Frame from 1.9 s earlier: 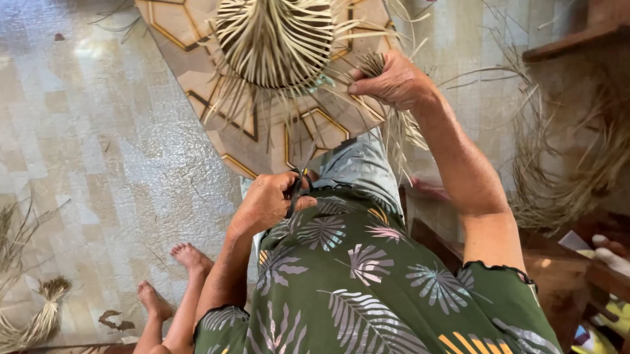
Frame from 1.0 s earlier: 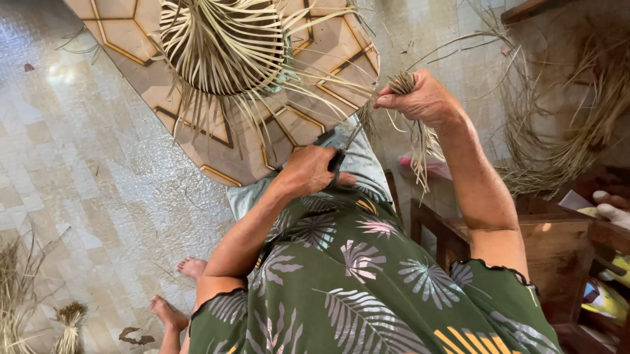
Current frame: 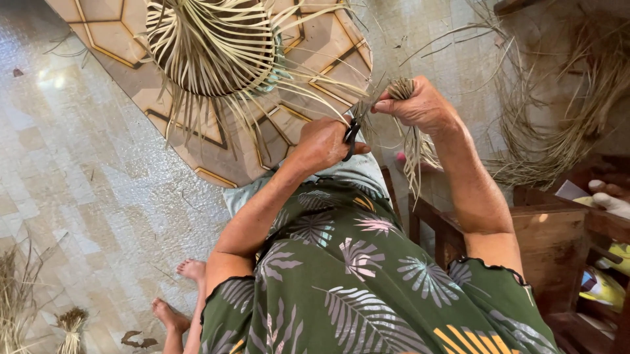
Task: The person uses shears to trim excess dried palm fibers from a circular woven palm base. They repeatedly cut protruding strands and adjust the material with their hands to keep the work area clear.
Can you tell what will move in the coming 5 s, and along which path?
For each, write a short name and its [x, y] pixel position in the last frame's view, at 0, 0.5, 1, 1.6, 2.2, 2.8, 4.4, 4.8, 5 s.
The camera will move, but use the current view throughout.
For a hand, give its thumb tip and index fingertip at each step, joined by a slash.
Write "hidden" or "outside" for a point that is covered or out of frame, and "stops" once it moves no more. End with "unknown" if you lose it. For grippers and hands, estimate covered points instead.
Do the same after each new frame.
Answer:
black and yellow scissors: [354, 128] [355, 129] [336, 146] [326, 147] [326, 140] [41, 125] hidden [68, 161] [153, 173]
circular woven palm base: [211, 42] [211, 42] [211, 42] [211, 42] [211, 42] [211, 42] hidden [113, 126] [113, 126]
bundle of cut palm fibers: [408, 110] [405, 110] [457, 104] [465, 93] [428, 113] hidden hidden hidden hidden
left hand: [376, 150]/[349, 138] [371, 148]/[350, 140] [352, 167]/[326, 162] [342, 165]/[328, 162] [341, 161]/[324, 158] [134, 101]/[99, 85] unknown
right hand: [371, 107]/[380, 103] [372, 107]/[381, 103] [454, 58]/[454, 67] [489, 59]/[487, 66] [423, 82]/[423, 89] [333, 82]/[322, 80] [288, 189]/[286, 185] [314, 134]/[303, 140] [277, 129]/[262, 128]

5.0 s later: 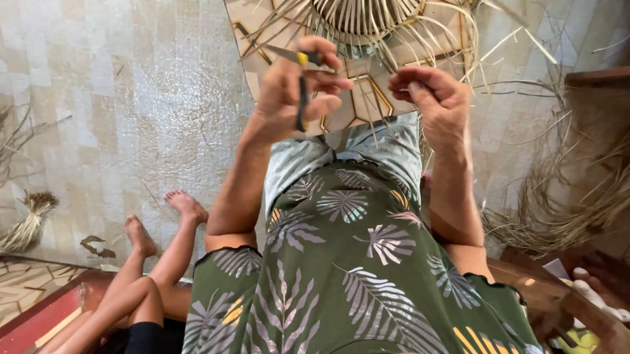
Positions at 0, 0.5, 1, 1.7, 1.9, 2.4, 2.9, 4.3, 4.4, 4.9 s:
black and yellow scissors: [301, 67] [299, 56] [316, 61] [297, 60] [294, 66] [285, 79] [307, 124] [319, 150] [323, 147] [333, 143]
left hand: [337, 98]/[334, 56] [329, 68]/[311, 27] [338, 73]/[324, 36] [324, 76]/[307, 46] [321, 80]/[303, 53] [312, 95]/[298, 67] [318, 158]/[314, 127] [312, 178]/[299, 152] [317, 174]/[307, 149] [323, 165]/[318, 145]
right hand: [414, 83]/[402, 75] [371, 97]/[363, 88] [392, 66]/[380, 46] [361, 48]/[352, 52] [358, 52]/[349, 57] [356, 67]/[347, 67] [356, 112]/[354, 111] [354, 137]/[356, 141] stops

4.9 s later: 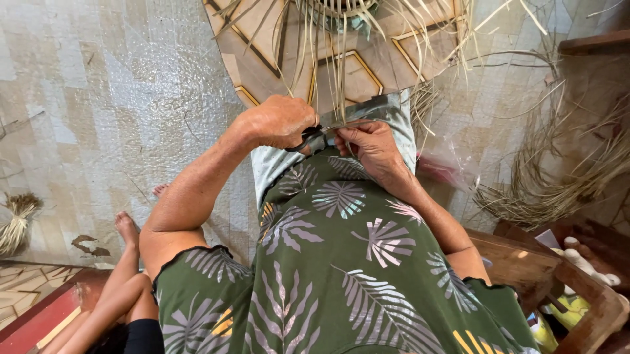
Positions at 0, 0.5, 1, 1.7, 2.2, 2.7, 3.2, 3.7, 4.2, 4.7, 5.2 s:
black and yellow scissors: [319, 132] [311, 139] [271, 79] [331, 49] [346, 88] [352, 121] [321, 108] [336, 108] [346, 122] [340, 130] [359, 117]
left hand: [310, 156]/[303, 135] [303, 172]/[289, 154] [306, 131]/[313, 98] [361, 57]/[340, 24] [369, 85]/[347, 63] [371, 117]/[357, 102] [347, 113]/[331, 88] [354, 135]/[347, 103] [351, 160]/[345, 128] [341, 168]/[326, 140] [362, 157]/[340, 130]
right hand: [337, 129]/[338, 131] [359, 128]/[358, 129] [394, 14]/[388, 18] [367, 87]/[386, 96] [390, 93]/[386, 81] [348, 15]/[354, 25] [369, 61]/[368, 61] [407, 85]/[388, 83] [390, 102]/[383, 103] [387, 108]/[384, 109] [387, 113]/[385, 122]

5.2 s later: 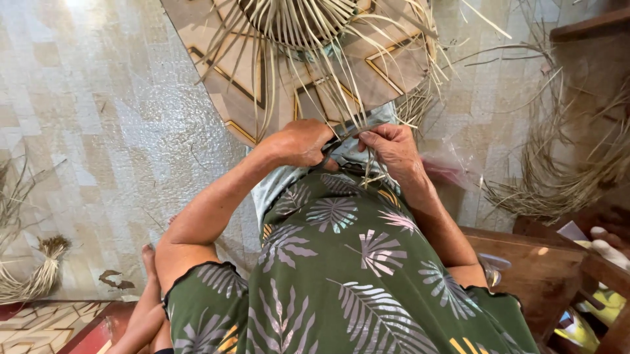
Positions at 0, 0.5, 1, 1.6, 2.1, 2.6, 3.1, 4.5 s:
black and yellow scissors: [337, 141] [336, 139] [336, 140] [299, 181] [321, 155] [350, 144] [347, 145] [266, 140]
left hand: [343, 178]/[321, 154] [338, 173]/[318, 150] [334, 165]/[318, 149] [302, 212]/[301, 192] [324, 193]/[313, 162] [356, 182]/[336, 156] [351, 176]/[341, 159] [292, 188]/[295, 154]
right hand: [362, 134]/[361, 143] [358, 132]/[358, 136] [359, 137]/[360, 142] [446, 71]/[435, 86] [407, 122]/[401, 132] [382, 135]/[376, 142] [382, 136]/[378, 146] [338, 50]/[359, 60]

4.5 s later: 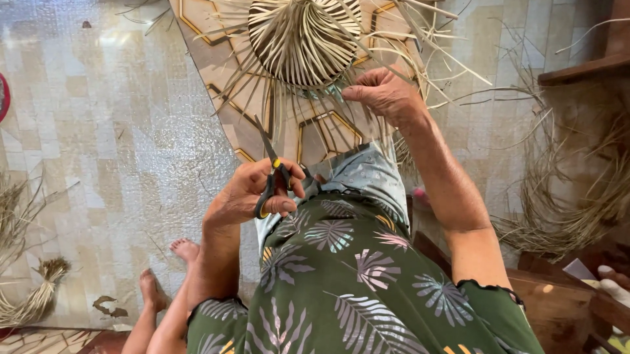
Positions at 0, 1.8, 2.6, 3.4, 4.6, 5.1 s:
black and yellow scissors: [276, 165] outside outside hidden [280, 11] [254, 33]
circular woven palm base: [304, 37] [310, 29] [307, 30] [308, 27] [316, 50] [312, 51]
left hand: [297, 207]/[301, 178] outside outside outside outside unknown
right hand: [340, 92]/[359, 100] [350, 66]/[355, 64] [346, 64]/[349, 57] [339, 83]/[336, 84] [425, 168]/[423, 143] [359, 95]/[356, 72]

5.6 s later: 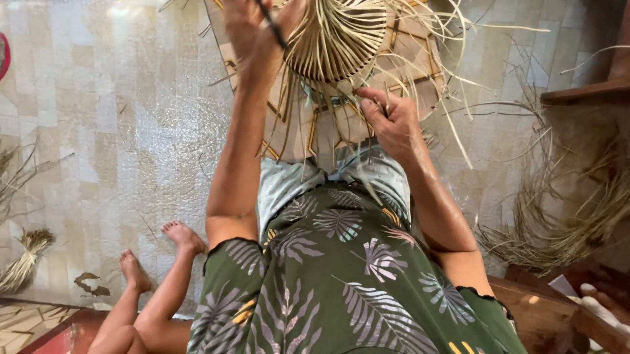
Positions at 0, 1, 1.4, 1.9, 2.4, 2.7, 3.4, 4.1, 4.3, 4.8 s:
black and yellow scissors: [270, 22] [283, 134] [316, 168] [326, 186] [336, 181] [340, 176] [342, 183] [306, 123] [280, 100] [320, 124]
circular woven palm base: [335, 37] [334, 54] stops
left hand: [303, 6]/outside [312, 168]/[307, 133] [330, 201]/[330, 169] [330, 217]/[314, 193] [340, 207]/[323, 188] [342, 198]/[328, 183] [350, 213]/[360, 189] [350, 154]/[343, 118] [336, 113]/[318, 83] [358, 129]/[339, 95]
right hand: [364, 105]/[355, 95] [337, 114]/[345, 119] [364, 145]/[368, 147] [369, 161]/[372, 160] [367, 166]/[368, 165] [364, 164]/[367, 164] [561, 163]/[559, 171] outside/[629, 121] [505, 97]/[506, 95] [381, 95]/[371, 88]

